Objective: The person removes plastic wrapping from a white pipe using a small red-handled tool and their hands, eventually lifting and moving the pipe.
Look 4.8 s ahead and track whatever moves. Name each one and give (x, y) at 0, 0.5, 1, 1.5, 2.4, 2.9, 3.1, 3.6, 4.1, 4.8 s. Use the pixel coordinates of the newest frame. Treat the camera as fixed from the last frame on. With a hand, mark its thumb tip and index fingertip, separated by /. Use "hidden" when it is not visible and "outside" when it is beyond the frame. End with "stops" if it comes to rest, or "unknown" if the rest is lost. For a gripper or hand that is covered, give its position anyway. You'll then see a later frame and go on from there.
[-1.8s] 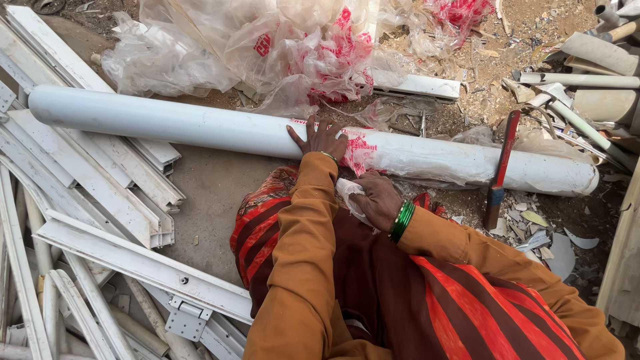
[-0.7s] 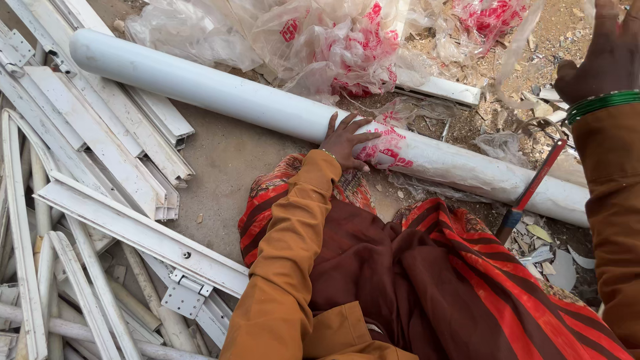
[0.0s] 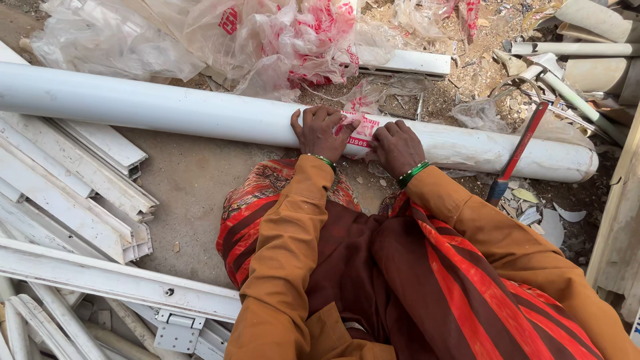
long white pipe: (290, 125) (287, 121) (304, 126) (305, 124) (306, 129) (307, 124) (310, 126) (309, 128) (309, 128) (303, 127)
left hand: (357, 123)/(343, 119) (341, 100)/(333, 103) (374, 120)/(366, 110) (377, 149)/(367, 147) (369, 153)/(363, 150) (374, 153)/(370, 151) (379, 160)/(373, 158) (395, 162)/(374, 154) (388, 169)/(384, 171) (389, 142)/(383, 140)
right hand: (370, 143)/(379, 138) (390, 163)/(396, 145) (394, 140)/(396, 134) (397, 129)/(403, 129) (393, 110)/(401, 120) (376, 118)/(381, 120) (384, 104)/(388, 104) (393, 118)/(397, 123) (392, 119)/(398, 121) (389, 132)/(395, 126)

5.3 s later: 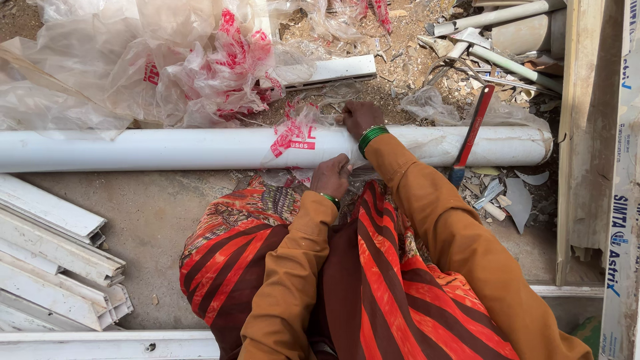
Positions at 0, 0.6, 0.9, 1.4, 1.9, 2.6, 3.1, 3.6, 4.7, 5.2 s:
red blade tool: (469, 141) (469, 141) (469, 141) (469, 141) (469, 141) (469, 141) (461, 164) (434, 171) (388, 162) (386, 161)
clear plastic pipe wrapping with red print: (340, 145) (338, 149) (336, 146) (342, 153) (344, 154) (347, 156) (345, 157) (346, 156) (339, 155) (341, 161)
left hand: (350, 166)/(344, 165) (355, 163)/(349, 162) (351, 162)/(347, 159) (353, 175)/(349, 176) (354, 158)/(348, 159) (353, 161)/(355, 159) (348, 157)/(352, 162) (347, 161)/(347, 151) (355, 164)/(353, 164) (350, 163)/(348, 166)
right hand: (340, 118)/(344, 115) (336, 146)/(350, 134) (337, 130)/(345, 129) (336, 121)/(343, 127) (361, 156)/(364, 147) (445, 166)/(479, 161) (453, 171)/(476, 161) (431, 169)/(417, 156) (399, 171)/(368, 151) (388, 175)/(362, 155)

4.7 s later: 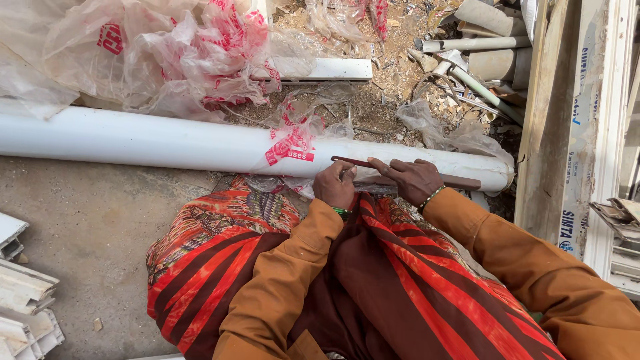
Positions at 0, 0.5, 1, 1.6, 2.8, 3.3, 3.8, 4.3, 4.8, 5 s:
red blade tool: (405, 172) (395, 171) (415, 180) (388, 178) (412, 184) (417, 187) (436, 199) (475, 226) stops
clear plastic pipe wrapping with red print: (338, 158) (340, 164) (341, 168) (341, 166) (342, 178) (339, 178) (337, 175) (336, 172) (332, 168) (339, 161)
left hand: (354, 169)/(351, 169) (349, 168)/(347, 170) (341, 165)/(341, 169) (343, 171)/(341, 168) (342, 179)/(343, 178) (340, 175)/(339, 174) (335, 175)/(336, 173) (345, 177)/(340, 180) (350, 176)/(346, 182) (354, 189)/(353, 188)
right hand: (396, 178)/(369, 156) (382, 181)/(360, 160) (403, 188)/(382, 165) (368, 176)/(344, 153) (386, 192)/(360, 169) (383, 198)/(366, 171) (417, 194)/(416, 170) (373, 180)/(368, 169) (330, 145)/(333, 149) (335, 122)/(345, 133)

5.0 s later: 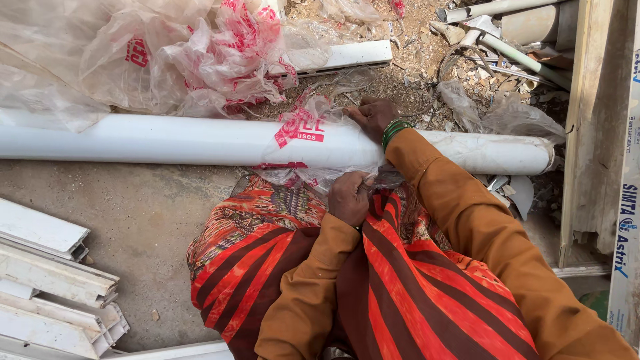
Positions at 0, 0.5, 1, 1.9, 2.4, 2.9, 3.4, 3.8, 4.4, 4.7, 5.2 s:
long white pipe: (265, 143) (255, 151) (264, 146) (258, 148) (256, 147) (256, 149) (256, 146) (253, 145) (254, 147) (248, 144) (260, 147)
clear plastic pipe wrapping with red print: (352, 152) (350, 159) (355, 155) (355, 149) (357, 152) (366, 155) (360, 154) (360, 155) (362, 156) (360, 153) (372, 156)
left hand: (368, 180)/(367, 179) (367, 189)/(362, 180) (373, 172)/(370, 169) (388, 172)/(376, 168) (376, 185)/(379, 180) (401, 181)/(386, 174) (388, 179)/(389, 175) (395, 184)/(390, 182) (393, 172)/(395, 166) (394, 178)/(400, 176) (402, 160)/(406, 134)
right hand: (345, 112)/(358, 122) (383, 89)/(382, 110) (365, 142)/(372, 140) (372, 126)/(370, 124) (368, 118)/(372, 119) (393, 128)/(391, 121) (377, 123)/(382, 124) (382, 110)/(385, 120) (388, 134)/(394, 134) (378, 126)/(382, 127) (416, 167)/(415, 154)

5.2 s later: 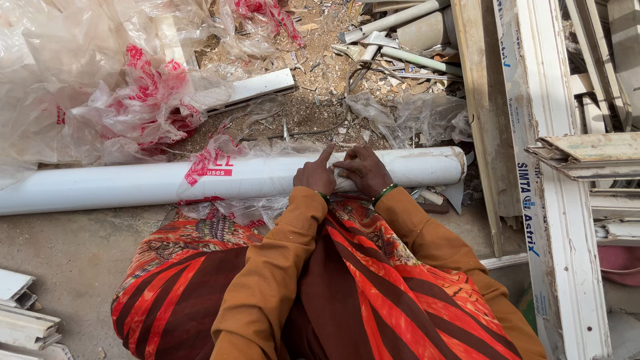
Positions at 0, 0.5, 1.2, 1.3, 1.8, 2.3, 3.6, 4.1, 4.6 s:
long white pipe: (188, 181) (188, 183) (186, 183) (186, 185) (185, 187) (188, 185) (201, 177) (199, 173) (201, 171)
clear plastic pipe wrapping with red print: (300, 172) (317, 182) (321, 180) (322, 181) (323, 175) (303, 179) (318, 176) (318, 173) (317, 161)
left hand: (331, 171)/(331, 146) (332, 171)/(330, 164) (326, 137)/(319, 142) (328, 141)/(319, 144) (314, 144)/(307, 136) (337, 171)/(332, 169) (353, 179)/(351, 172) (372, 192)/(372, 184) (272, 156)/(260, 151)
right hand: (343, 176)/(338, 164) (339, 175)/(340, 171) (337, 227)/(340, 217) (339, 221)/(342, 208) (327, 143)/(336, 143) (327, 150)/(338, 151) (338, 149)/(342, 147) (334, 135)/(344, 139) (349, 124)/(340, 118)

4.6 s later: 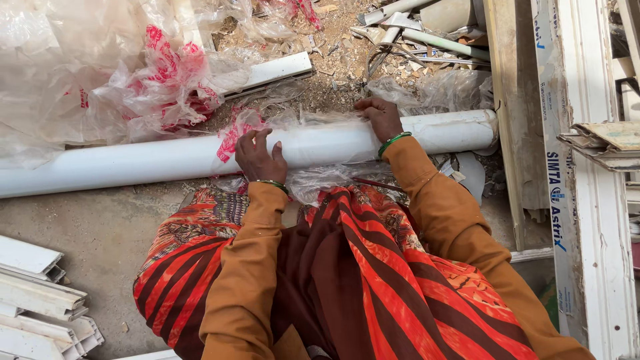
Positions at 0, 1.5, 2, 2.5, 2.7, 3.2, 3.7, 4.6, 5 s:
long white pipe: (215, 155) (215, 158) (218, 161) (221, 164) (219, 167) (219, 170) (216, 166) (222, 163) (222, 175)
clear plastic pipe wrapping with red print: (330, 148) (299, 152) (300, 154) (303, 164) (303, 166) (312, 168) (308, 166) (313, 163) (306, 168)
left hand: (285, 141)/(273, 135) (287, 129)/(279, 126) (296, 121)/(292, 125) (295, 126)/(288, 132) (286, 124)/(282, 129) (288, 123)/(281, 125) (303, 145)/(297, 131) (304, 174)/(303, 170) (300, 193)/(301, 184)
right hand: (364, 110)/(354, 104) (304, 133)/(305, 122) (297, 153)/(309, 129) (308, 164)/(320, 161) (313, 174)/(325, 172) (340, 188)/(344, 182) (325, 172)/(317, 168) (318, 154)/(309, 140) (309, 164)/(309, 147)

